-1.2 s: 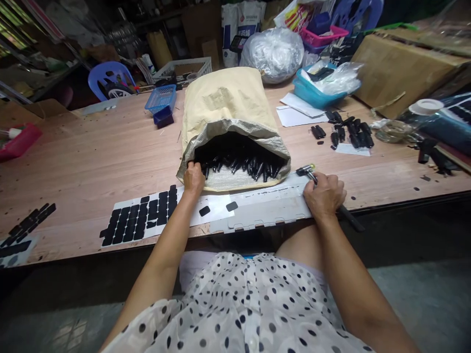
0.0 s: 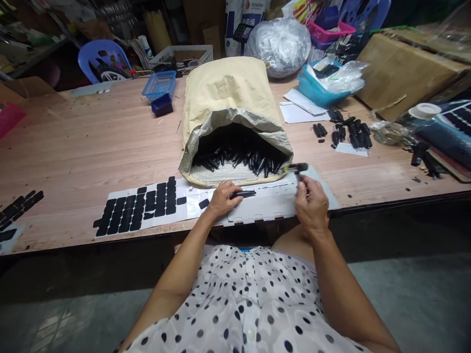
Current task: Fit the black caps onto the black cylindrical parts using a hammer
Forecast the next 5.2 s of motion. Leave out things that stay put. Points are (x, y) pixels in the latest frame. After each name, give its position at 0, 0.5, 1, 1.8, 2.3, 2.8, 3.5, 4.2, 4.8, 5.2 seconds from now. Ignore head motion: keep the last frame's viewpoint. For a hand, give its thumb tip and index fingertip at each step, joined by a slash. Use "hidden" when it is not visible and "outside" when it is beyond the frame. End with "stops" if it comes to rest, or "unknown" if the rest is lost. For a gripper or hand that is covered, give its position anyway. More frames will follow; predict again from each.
small hammer with black handle: (297, 170) (248, 190) (251, 192) (303, 164) (303, 164) (302, 165) (301, 164) (301, 163) (274, 184) (246, 195)
black cylindrical part: (244, 194) (239, 194) (241, 194) (244, 192) (263, 239) hidden hidden hidden hidden hidden
black cylindrical part: hidden hidden hidden hidden hidden hidden (207, 160) (244, 196) (246, 196) (238, 197)
left hand: (239, 197)/(242, 193) (241, 196)/(244, 196) (241, 196)/(245, 193) (242, 194)/(243, 194) (258, 240)/(260, 238) (259, 250)/(260, 245) (204, 164)/(205, 161) (242, 199)/(243, 194) (243, 199)/(246, 194) (243, 198)/(246, 197)
right hand: (301, 184)/(294, 177) (257, 201)/(246, 193) (261, 201)/(251, 193) (308, 173)/(305, 167) (304, 174)/(305, 166) (303, 174)/(304, 167) (301, 173)/(302, 167) (303, 172)/(303, 166) (278, 196)/(270, 188) (254, 204)/(246, 195)

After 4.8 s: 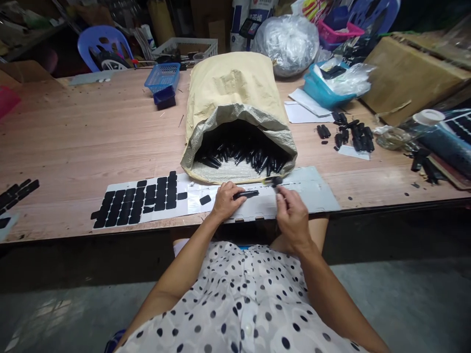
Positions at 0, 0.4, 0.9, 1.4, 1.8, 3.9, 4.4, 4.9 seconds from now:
small hammer with black handle: (276, 182) (247, 193) (258, 189) (310, 165) (307, 164) (304, 165) stops
black cylindrical part: (247, 194) (239, 195) (245, 193) (239, 183) (238, 183) hidden hidden hidden
left hand: (243, 196)/(247, 192) (244, 196)/(247, 195) (244, 196)/(247, 193) (234, 183)/(237, 194) (235, 185)/(235, 193) unknown
right hand: (279, 195)/(272, 187) (255, 202)/(248, 193) (265, 198)/(258, 190) (314, 172)/(313, 167) (309, 172)/(310, 167) (306, 171)/(307, 167) stops

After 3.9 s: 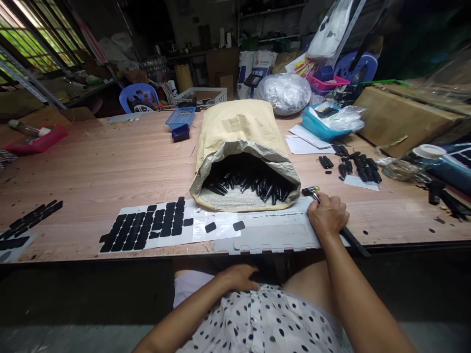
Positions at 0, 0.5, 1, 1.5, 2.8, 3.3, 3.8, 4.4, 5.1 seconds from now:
small hammer with black handle: (312, 193) (312, 192) (310, 191) (310, 192) (268, 214) (252, 216) (301, 197) (319, 189) (318, 188)
black cylindrical part: hidden (220, 190) (226, 194) (249, 220) (247, 218) (243, 219) (250, 219) (253, 222) hidden
right hand: (315, 200)/(315, 195) (315, 200)/(315, 195) (314, 200)/(314, 194) (315, 200)/(313, 195) (275, 229)/(268, 218) (261, 227)/(252, 217) (303, 212)/(301, 200) (320, 196)/(319, 194) (317, 196)/(317, 194)

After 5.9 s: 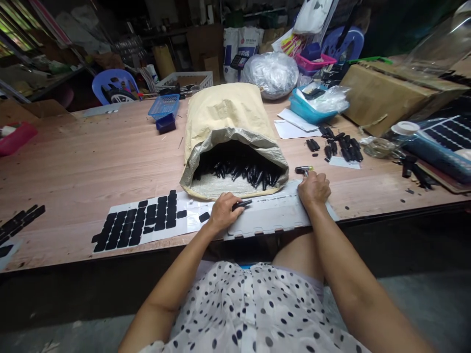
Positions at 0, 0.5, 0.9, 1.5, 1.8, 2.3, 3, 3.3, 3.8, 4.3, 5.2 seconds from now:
small hammer with black handle: (304, 171) (256, 197) (241, 204) (292, 176) (312, 174) (307, 174) (306, 173) (306, 174) (304, 174) (305, 173) (246, 205)
left hand: (239, 206)/(240, 203) (244, 209)/(242, 205) (245, 209)/(241, 207) (243, 208)/(242, 206) (239, 201)/(242, 204) (242, 212)/(247, 213) (248, 258)/(247, 249) (258, 247)/(263, 244) (222, 165)/(221, 162) (234, 202)/(235, 199) (240, 209)/(242, 206)
right hand: (306, 178)/(305, 175) (261, 207)/(254, 196) (250, 211)/(241, 202) (294, 188)/(292, 177) (316, 182)/(314, 177) (310, 181)/(310, 176) (308, 182)/(309, 176) (308, 183)/(308, 176) (307, 181)/(308, 176) (307, 182)/(308, 177) (251, 213)/(244, 205)

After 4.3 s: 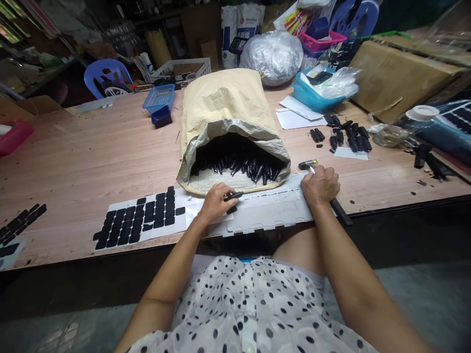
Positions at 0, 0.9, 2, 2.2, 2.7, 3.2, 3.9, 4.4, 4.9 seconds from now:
small hammer with black handle: (308, 165) (246, 200) (314, 165) (315, 168) (301, 165) stops
left hand: (234, 196)/(235, 194) (240, 203)/(243, 200) (240, 202)/(241, 201) (239, 201)/(240, 203) (240, 208)/(237, 207) (260, 258)/(261, 257) (261, 261)/(266, 256) (236, 163)/(236, 161) (238, 204)/(239, 202)
right hand: (310, 174)/(312, 168) (252, 208)/(244, 200) (313, 179)/(313, 169) (317, 179)/(316, 171) (303, 174)/(302, 168) (301, 174)/(303, 168) (300, 175)/(302, 168) (299, 175)/(301, 169) (302, 173)/(303, 168)

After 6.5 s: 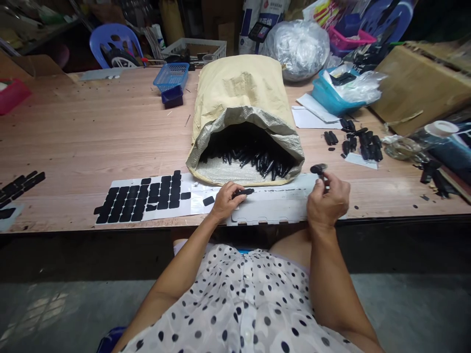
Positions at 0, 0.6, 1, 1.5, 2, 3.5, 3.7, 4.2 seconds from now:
small hammer with black handle: (319, 171) (310, 168) (308, 169) (307, 168) (306, 169) (316, 170) (283, 179) (249, 195)
black cylindrical part: (244, 192) (244, 193) (245, 204) hidden hidden hidden hidden hidden
left hand: (243, 195)/(245, 192) (242, 195)/(245, 193) (244, 207)/(246, 205) (243, 244)/(245, 236) (246, 195)/(249, 195) (242, 198)/(242, 195) stops
right hand: (317, 182)/(317, 172) (309, 176)/(310, 170) (308, 177)/(309, 170) (306, 176)/(308, 170) (304, 176)/(306, 171) (317, 186)/(315, 183) (290, 196)/(283, 191) (260, 208)/(251, 198)

